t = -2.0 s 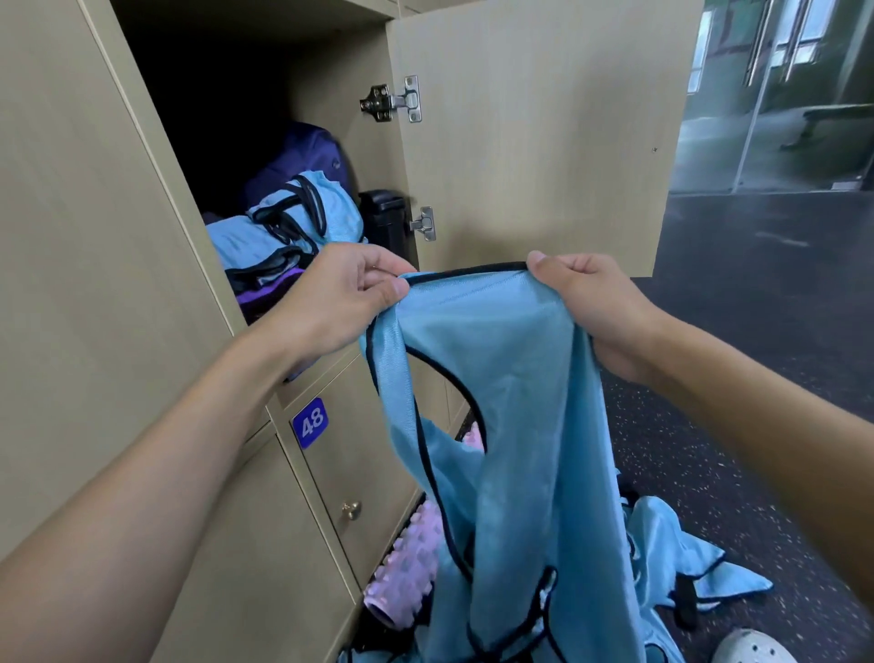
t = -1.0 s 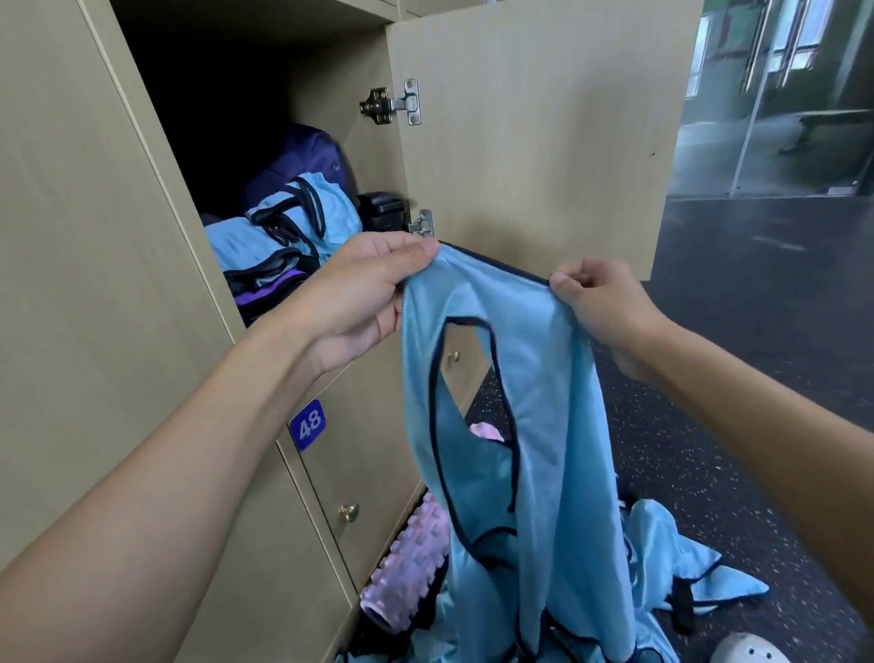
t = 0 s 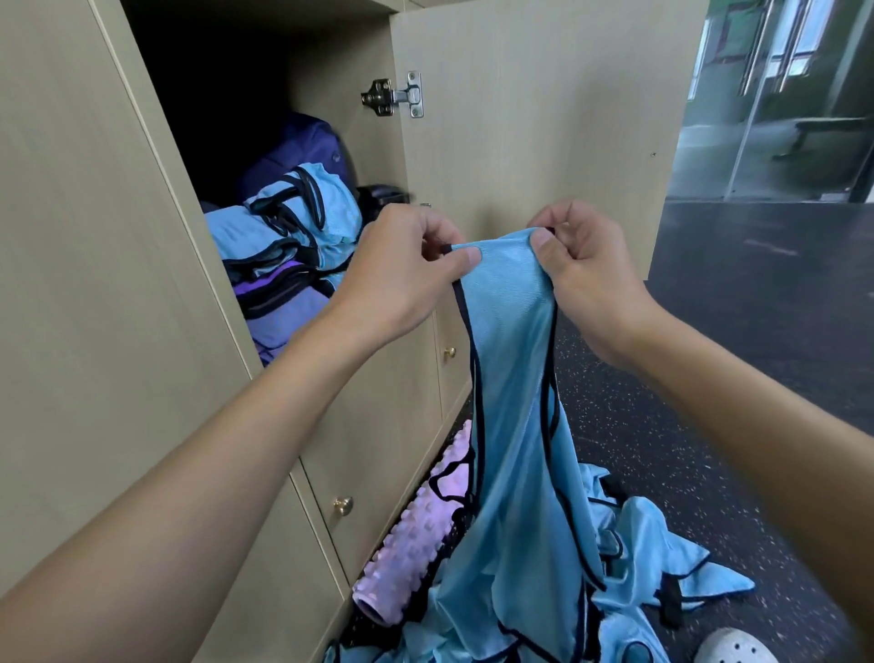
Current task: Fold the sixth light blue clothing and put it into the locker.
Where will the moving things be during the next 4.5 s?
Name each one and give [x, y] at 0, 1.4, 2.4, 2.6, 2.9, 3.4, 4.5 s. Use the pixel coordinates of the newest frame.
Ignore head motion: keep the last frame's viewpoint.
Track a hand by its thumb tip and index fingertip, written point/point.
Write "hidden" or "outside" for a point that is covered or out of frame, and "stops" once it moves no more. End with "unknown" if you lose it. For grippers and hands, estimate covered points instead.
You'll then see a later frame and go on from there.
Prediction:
light blue vest with black trim: [516, 451] [476, 482] [478, 463] [458, 445] [446, 427] [481, 458] [469, 447]
left hand: [470, 254]/[462, 267] [484, 338]/[474, 314] [486, 295]/[473, 310] [451, 256]/[445, 277] [440, 240]/[428, 261] [507, 368]/[505, 316] [470, 303]/[442, 314]
right hand: [536, 231]/[527, 234] [494, 325]/[484, 331] [494, 298]/[491, 314] [521, 310]/[517, 302] [479, 321]/[480, 298] [521, 264]/[525, 264] [538, 265]/[544, 301]

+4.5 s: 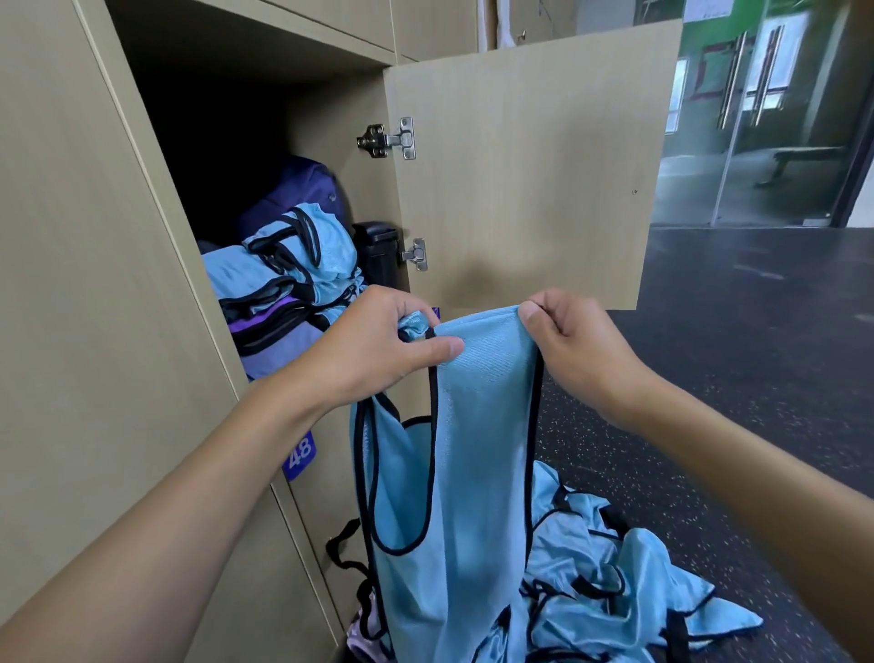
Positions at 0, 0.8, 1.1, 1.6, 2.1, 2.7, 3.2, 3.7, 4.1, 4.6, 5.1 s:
light blue vest with black trim: [462, 485] [453, 498] [455, 498] [468, 484] [486, 476] [473, 470] [481, 470] [504, 447] [511, 437] [539, 437] [532, 450]
left hand: [460, 341]/[434, 353] [502, 315]/[489, 337] [464, 330]/[494, 328] [420, 310]/[443, 295] [457, 297]/[476, 270] [449, 292]/[446, 325] [458, 307]/[469, 292] [479, 312]/[460, 318] [458, 289]/[464, 279] [498, 336]/[447, 241] [501, 367]/[441, 270]
right hand: [525, 303]/[533, 337] [485, 359]/[450, 334] [497, 330]/[488, 285] [501, 341]/[485, 345] [462, 340]/[447, 332] [504, 310]/[494, 321] [489, 314]/[476, 324] [504, 287]/[508, 301] [525, 285]/[538, 270] [527, 269]/[529, 281] [505, 303]/[546, 217]

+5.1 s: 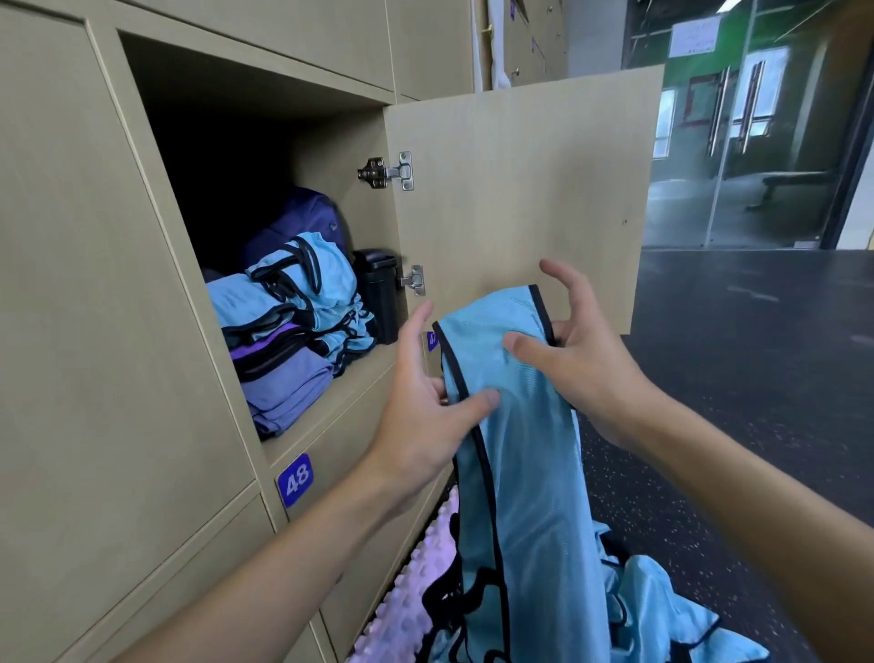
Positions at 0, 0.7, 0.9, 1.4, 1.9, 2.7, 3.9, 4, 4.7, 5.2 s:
light blue vest with black trim: [526, 478] [495, 489] [478, 502] [495, 494] [556, 496] [469, 471] [523, 493] [515, 487] [488, 478] [503, 486]
left hand: [495, 395]/[437, 302] [480, 390]/[437, 291] [467, 355]/[426, 267] [459, 364]/[410, 290] [517, 430]/[449, 317] [422, 341]/[396, 283] [513, 437]/[445, 331] [500, 421]/[446, 325] [431, 400]/[443, 367] [434, 403]/[433, 406]
right hand: [499, 334]/[536, 252] [510, 338]/[516, 293] [490, 389]/[505, 298] [480, 387]/[502, 294] [502, 360]/[540, 279] [507, 354]/[517, 323] [483, 368]/[515, 293] [483, 380]/[518, 292] [497, 407]/[505, 356] [520, 376]/[547, 389]

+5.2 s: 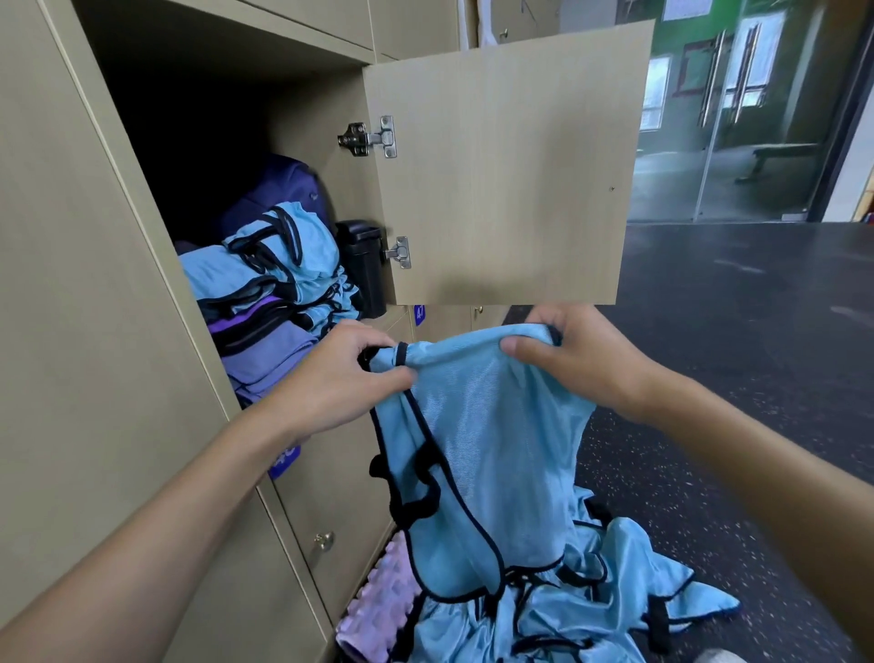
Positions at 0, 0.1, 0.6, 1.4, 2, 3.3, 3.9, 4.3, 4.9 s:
light blue vest with black trim: [485, 451] [485, 451] [485, 467] [444, 429] [484, 437] [452, 409] [483, 394] [463, 374] [380, 267]
left hand: [416, 372]/[416, 375] [420, 366]/[417, 374] [438, 357]/[411, 366] [417, 351]/[423, 306] [479, 399]/[422, 268] [449, 355]/[411, 299] [485, 456]/[459, 309] [448, 398]/[455, 324] [374, 281]/[348, 232]
right hand: [502, 343]/[529, 355] [503, 335]/[532, 349] [504, 353]/[536, 370] [452, 361]/[476, 296] [474, 325]/[521, 257] [455, 374]/[471, 312] [476, 338]/[481, 305] [465, 328]/[457, 312] [387, 275]/[381, 247]

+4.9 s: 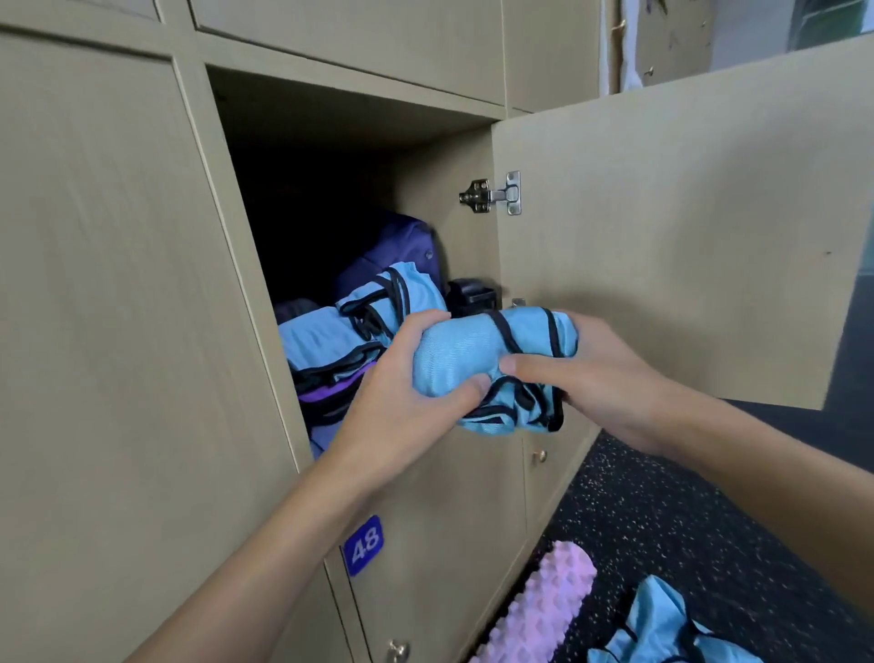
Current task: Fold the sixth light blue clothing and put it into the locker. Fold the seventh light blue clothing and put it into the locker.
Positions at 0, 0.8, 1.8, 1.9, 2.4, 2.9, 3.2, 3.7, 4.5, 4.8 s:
light blue vest with black trim: [494, 362] [333, 266] [291, 333] [288, 334] [299, 320] [319, 319] stops
light blue vest with black trim: [662, 629] [662, 629] [662, 629] [662, 629] [662, 629] [662, 629] [662, 629] [662, 629] [662, 629] [705, 639]
left hand: [485, 378]/[460, 317] [347, 282]/[321, 249] [306, 355]/[268, 333] [308, 356]/[274, 329] [313, 337]/[276, 309] [407, 334]/[391, 319] [527, 479]/[516, 472] outside outside/[651, 639] outside/[619, 657]
right hand: [502, 370]/[497, 332] [350, 254]/[342, 223] [310, 341]/[292, 301] [308, 341]/[293, 302] [322, 325]/[309, 278] [404, 340]/[400, 298] [542, 470]/[540, 438] outside outside/[701, 652] outside

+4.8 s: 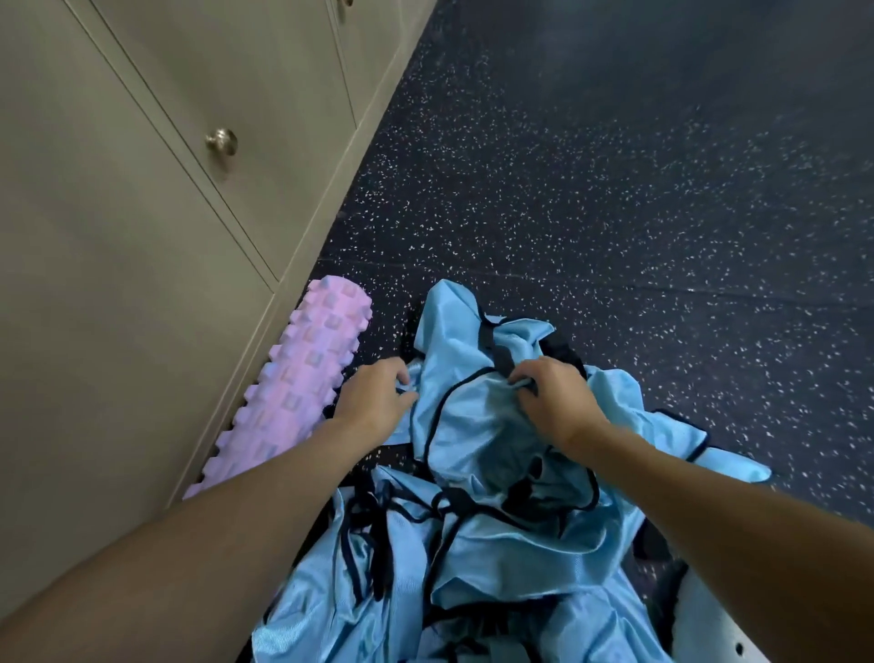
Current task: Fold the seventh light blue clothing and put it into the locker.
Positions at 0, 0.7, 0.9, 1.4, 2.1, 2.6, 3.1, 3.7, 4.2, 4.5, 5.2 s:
light blue vest with black trim: [467, 390] [367, 380] [183, 406] hidden hidden hidden hidden hidden hidden hidden hidden
left hand: [410, 391]/[403, 386] [288, 160]/[308, 159] unknown
right hand: [529, 390]/[511, 383] [342, 235]/[329, 204] outside unknown

